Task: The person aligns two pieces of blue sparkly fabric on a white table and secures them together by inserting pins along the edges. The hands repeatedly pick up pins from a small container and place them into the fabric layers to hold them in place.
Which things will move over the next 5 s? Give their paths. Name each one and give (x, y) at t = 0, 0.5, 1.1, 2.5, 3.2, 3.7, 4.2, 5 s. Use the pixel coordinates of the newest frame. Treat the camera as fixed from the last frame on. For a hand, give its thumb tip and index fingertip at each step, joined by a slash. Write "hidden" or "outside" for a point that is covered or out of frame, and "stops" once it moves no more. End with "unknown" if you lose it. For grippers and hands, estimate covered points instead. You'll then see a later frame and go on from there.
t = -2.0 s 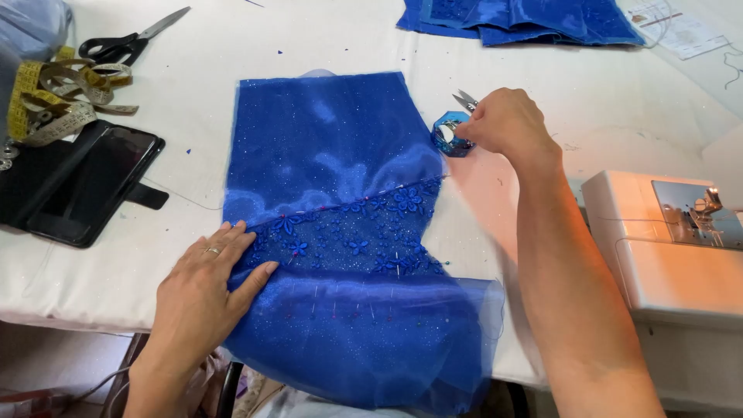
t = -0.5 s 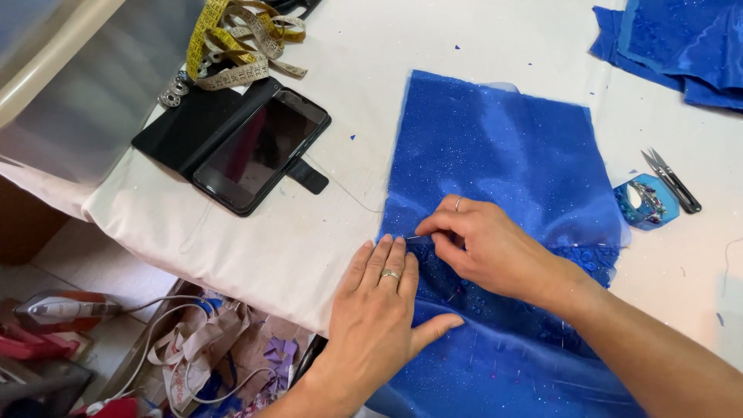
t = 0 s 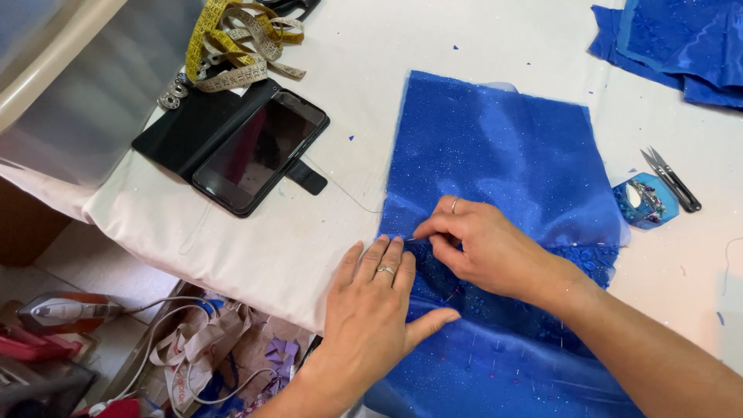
blue sparkly layered fabric panel: (499, 250) (499, 250) (490, 262) (492, 265) (483, 269) (486, 266) (500, 232) (521, 238)
left hand: (459, 312)/(407, 253) (381, 232)/(391, 217) (403, 252)/(390, 250) (398, 240)/(404, 246) (422, 169)/(418, 158) (437, 151)/(446, 131) (458, 87)/(465, 61) (488, 237)/(477, 232)
right hand: (430, 238)/(413, 235) (428, 241)/(423, 241) (435, 242)/(429, 240) (423, 243)/(420, 229) (581, 175)/(615, 141) (577, 175)/(597, 169) (611, 106)/(636, 95) (597, 210)/(580, 203)

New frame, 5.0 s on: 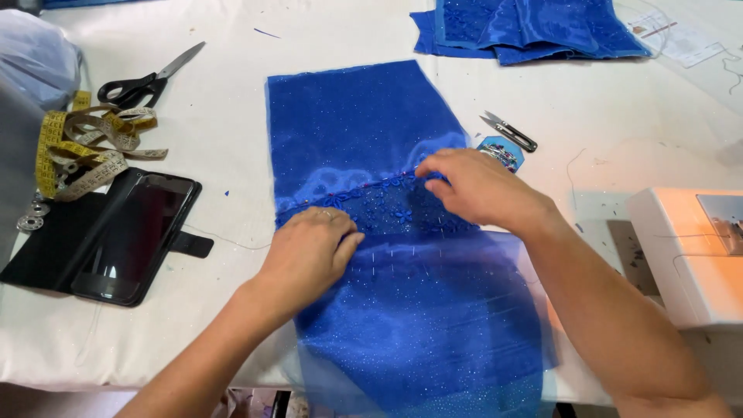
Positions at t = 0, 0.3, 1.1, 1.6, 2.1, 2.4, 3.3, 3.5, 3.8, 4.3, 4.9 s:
blue sparkly layered fabric panel: (389, 226) (389, 229) (389, 242) stops
left hand: (357, 237)/(354, 235) (366, 279)/(347, 249) (334, 308)/(350, 297) (348, 327)/(359, 314) (409, 296)/(389, 261) (460, 314)/(438, 248) (452, 330)/(430, 277) (453, 329)/(431, 276) (448, 341)/(430, 284) outside/(389, 364) outside/(379, 403)
right hand: (429, 183)/(421, 181) (428, 258)/(416, 242) (443, 350)/(432, 295) (462, 247)/(450, 235) (452, 252)/(461, 254) (454, 256)/(460, 254) (504, 238)/(507, 240) (498, 229)/(499, 226) (522, 228)/(510, 227) (566, 305)/(549, 298) (573, 366)/(541, 349)

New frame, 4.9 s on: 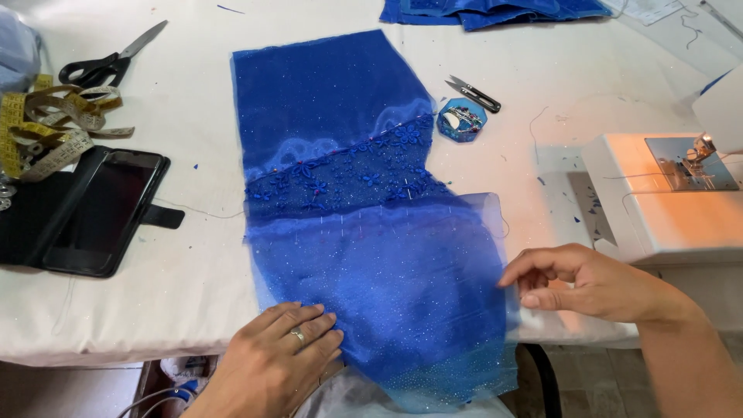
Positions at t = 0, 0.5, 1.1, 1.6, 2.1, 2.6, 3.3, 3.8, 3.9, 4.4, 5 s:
blue octagonal pin holder: (461, 120) (461, 120) (461, 120) (461, 120) (461, 120) (479, 134) (528, 192) stops
left hand: (344, 355)/(342, 339) (428, 409)/(403, 299) (308, 222)/(313, 217) (445, 218)/(444, 193) (444, 257)/(439, 214) (443, 255)/(438, 212) (440, 256)/(444, 193) (432, 270)/(434, 191) (426, 274)/(429, 196) (419, 271)/(424, 187) (414, 273)/(414, 190)
right hand: (525, 298)/(499, 288) (532, 275)/(489, 250) (505, 186)/(486, 144) (468, 234)/(485, 233) (503, 173)/(512, 177) (494, 158)/(493, 150) (450, 230)/(461, 230) (451, 227)/(464, 221) (427, 236)/(441, 232) (521, 202)/(530, 208) (409, 234)/(426, 235)

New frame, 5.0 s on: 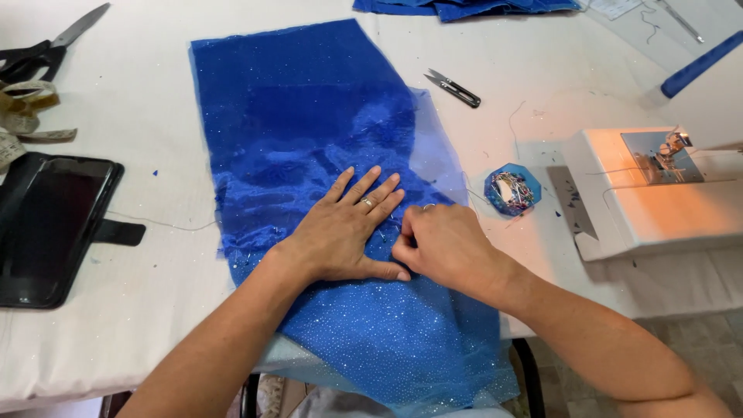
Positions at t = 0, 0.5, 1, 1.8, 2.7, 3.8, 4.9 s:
small black thread snips: (455, 89) (455, 89) (455, 89) (455, 89) (450, 82) (516, 237) (536, 211)
left hand: (409, 282)/(403, 193) (409, 281)/(407, 189) (409, 281)/(405, 189) (409, 281)/(404, 190) (414, 281)/(401, 193) (484, 201)/(480, 202) (291, 195)/(305, 183)
right hand: (399, 238)/(415, 238) (522, 235)/(524, 233) (532, 230)/(528, 220) (486, 202)/(497, 195) (459, 93)/(461, 71) (512, 226)/(514, 249) (514, 215)/(533, 210)

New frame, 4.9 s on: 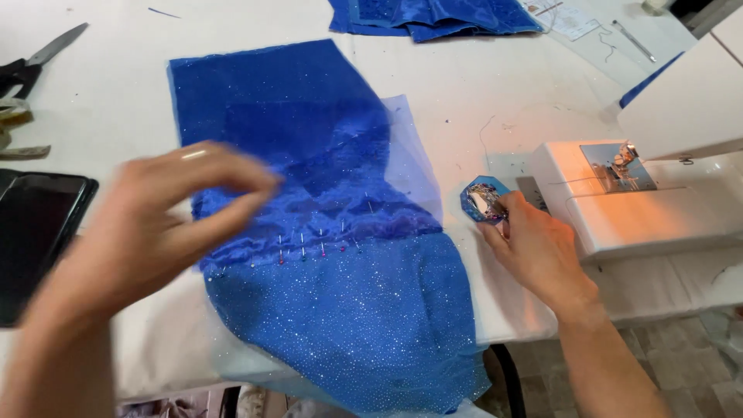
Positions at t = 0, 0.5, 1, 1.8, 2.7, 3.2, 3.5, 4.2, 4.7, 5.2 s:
blue octagonal pin holder: (485, 200) (468, 179) (422, 180) (409, 185) stops
small black thread snips: (503, 221) (469, 189) (433, 185) (466, 170) stops
right hand: (484, 225)/(502, 220) (467, 196)/(480, 195) (415, 186)/(439, 173) (359, 255)/(364, 249) (397, 196)/(399, 183) (332, 265)/(346, 261) (349, 254)/(342, 245) (345, 278)/(340, 265) (350, 255)/(334, 253) (361, 268)/(364, 262)

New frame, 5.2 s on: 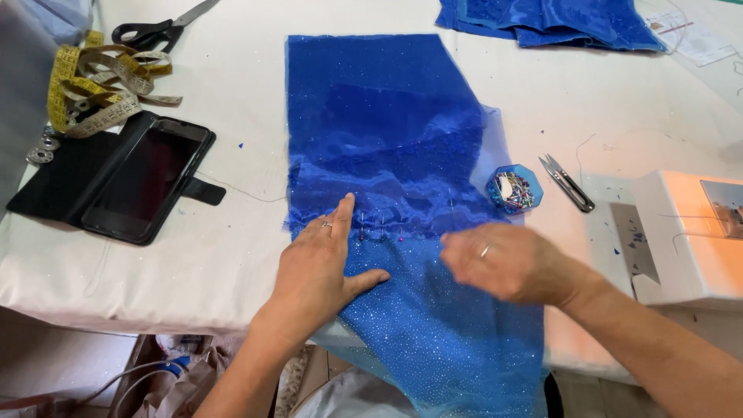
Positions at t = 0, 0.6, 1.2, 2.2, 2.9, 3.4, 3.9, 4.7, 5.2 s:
left hand: (389, 278)/(347, 195) (377, 240)/(381, 239) (376, 245)/(379, 240) (479, 168)/(513, 153) (325, 237)/(326, 240) (328, 250)/(336, 238) (497, 195)/(509, 195) (290, 233)/(300, 227) (282, 244)/(292, 237)
right hand: (451, 257)/(454, 252) (402, 248)/(402, 238) (473, 214)/(475, 205) (531, 212)/(540, 199) (365, 247)/(358, 237) (367, 258)/(357, 243) (547, 167)/(549, 164) (367, 240)/(362, 232) (307, 251)/(312, 243)

